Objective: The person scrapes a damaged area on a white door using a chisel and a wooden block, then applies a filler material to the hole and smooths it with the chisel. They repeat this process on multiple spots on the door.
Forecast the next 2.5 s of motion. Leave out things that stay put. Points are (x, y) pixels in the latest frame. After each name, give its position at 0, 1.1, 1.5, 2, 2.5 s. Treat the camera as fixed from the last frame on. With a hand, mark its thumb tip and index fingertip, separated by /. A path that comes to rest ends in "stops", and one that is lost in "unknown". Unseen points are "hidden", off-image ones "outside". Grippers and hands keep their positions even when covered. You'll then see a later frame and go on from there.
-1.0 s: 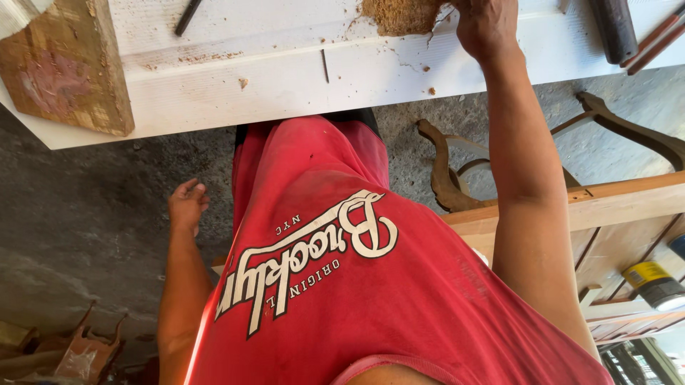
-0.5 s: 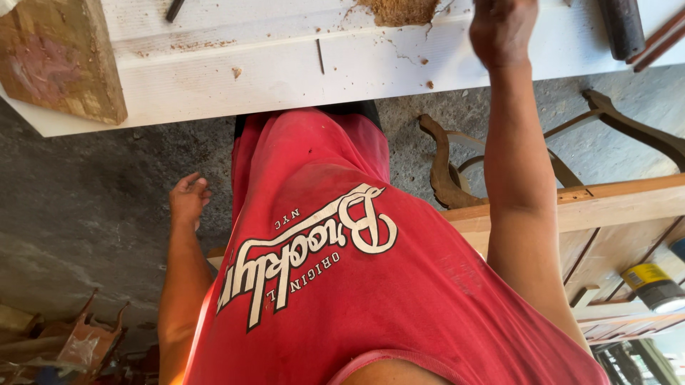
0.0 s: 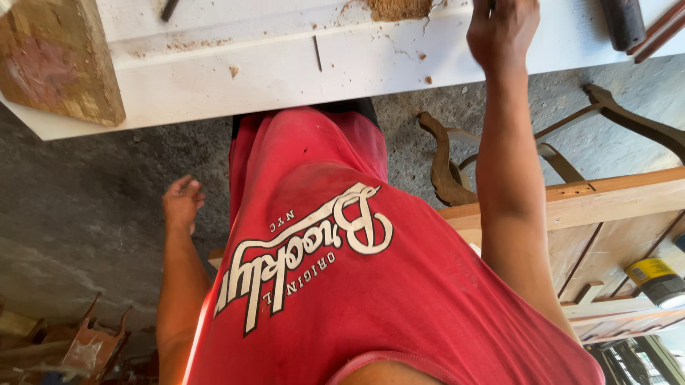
dark-handled chisel: (492, 5) (417, 17) (440, 11) (442, 15) (382, 19)
left hand: (198, 182)/(193, 175) (196, 169)/(192, 161) (194, 175)/(191, 169) (191, 177)/(187, 170) (185, 174)/(182, 166)
right hand: outside (408, 36)/(407, 1) (452, 25)/outside (448, 24)/outside (383, 44)/(379, 12)

